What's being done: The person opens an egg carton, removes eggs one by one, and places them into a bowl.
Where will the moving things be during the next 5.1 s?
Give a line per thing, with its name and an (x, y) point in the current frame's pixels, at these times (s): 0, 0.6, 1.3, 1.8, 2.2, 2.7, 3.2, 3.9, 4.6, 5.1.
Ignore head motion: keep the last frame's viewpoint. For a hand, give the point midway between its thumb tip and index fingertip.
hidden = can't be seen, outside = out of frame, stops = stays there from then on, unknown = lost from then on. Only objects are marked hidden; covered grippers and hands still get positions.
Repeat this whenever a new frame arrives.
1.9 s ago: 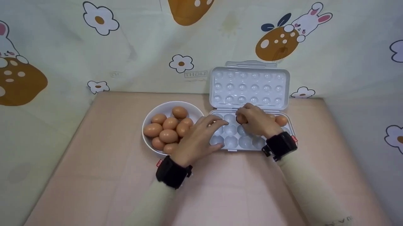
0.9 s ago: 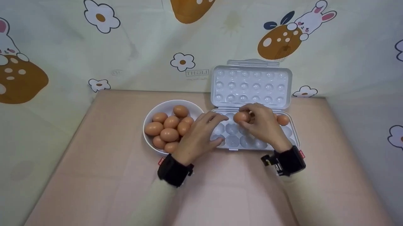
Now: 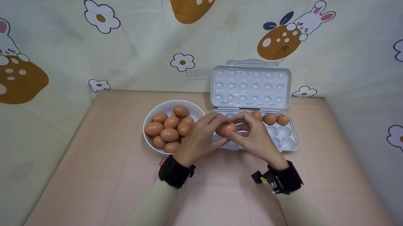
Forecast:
brown egg: (226, 129) (207, 129) (185, 141) (186, 142) (186, 143) (185, 144) (184, 144) stops
left hand: (228, 131) (209, 130) (186, 140) (184, 143) (184, 142) (183, 142) (209, 131) (231, 134) (234, 138) (232, 132)
right hand: (224, 129) (233, 123) (239, 122) (239, 122) (240, 121) (247, 118) (255, 118) (253, 121) (251, 123) (252, 118)

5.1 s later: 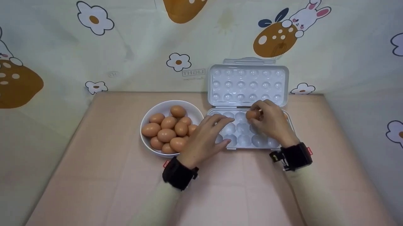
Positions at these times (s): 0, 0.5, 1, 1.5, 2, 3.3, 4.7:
brown egg: (253, 115) (241, 121) (233, 127) (230, 130) (204, 116) (192, 117) hidden
left hand: (229, 131) (228, 127) (231, 130) (230, 132) (206, 118) (192, 119) (221, 124)
right hand: (249, 117) (240, 122) (233, 129) (230, 130) (242, 122) (248, 120) (263, 116)

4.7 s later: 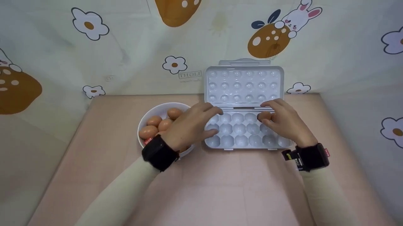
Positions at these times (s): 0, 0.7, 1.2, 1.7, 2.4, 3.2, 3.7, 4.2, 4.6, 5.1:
brown egg: (264, 117) (262, 117) (262, 117) (258, 116) (239, 131) (220, 129) (196, 125) (191, 133) stops
left hand: (217, 125) (236, 146) (235, 148) (231, 139) (232, 136) (220, 131) (197, 128) (190, 135) stops
right hand: (259, 116) (259, 119) (258, 120) (254, 118) (237, 133) (238, 130) (248, 124) stops

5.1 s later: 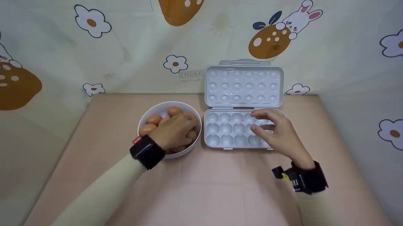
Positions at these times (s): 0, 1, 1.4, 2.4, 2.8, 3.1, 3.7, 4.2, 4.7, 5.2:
brown egg: (275, 118) (275, 118) (275, 118) (273, 118) (274, 118) (274, 117) (258, 119) (233, 132) (228, 136) (199, 118)
left hand: (190, 135) (209, 136) (219, 138) (228, 143) (228, 143) (226, 140) (225, 134) (227, 135) (227, 137) (199, 120)
right hand: (249, 123) (267, 118) (269, 117) (270, 124) (271, 124) (271, 120) (254, 122) (230, 133) (227, 136) (237, 129)

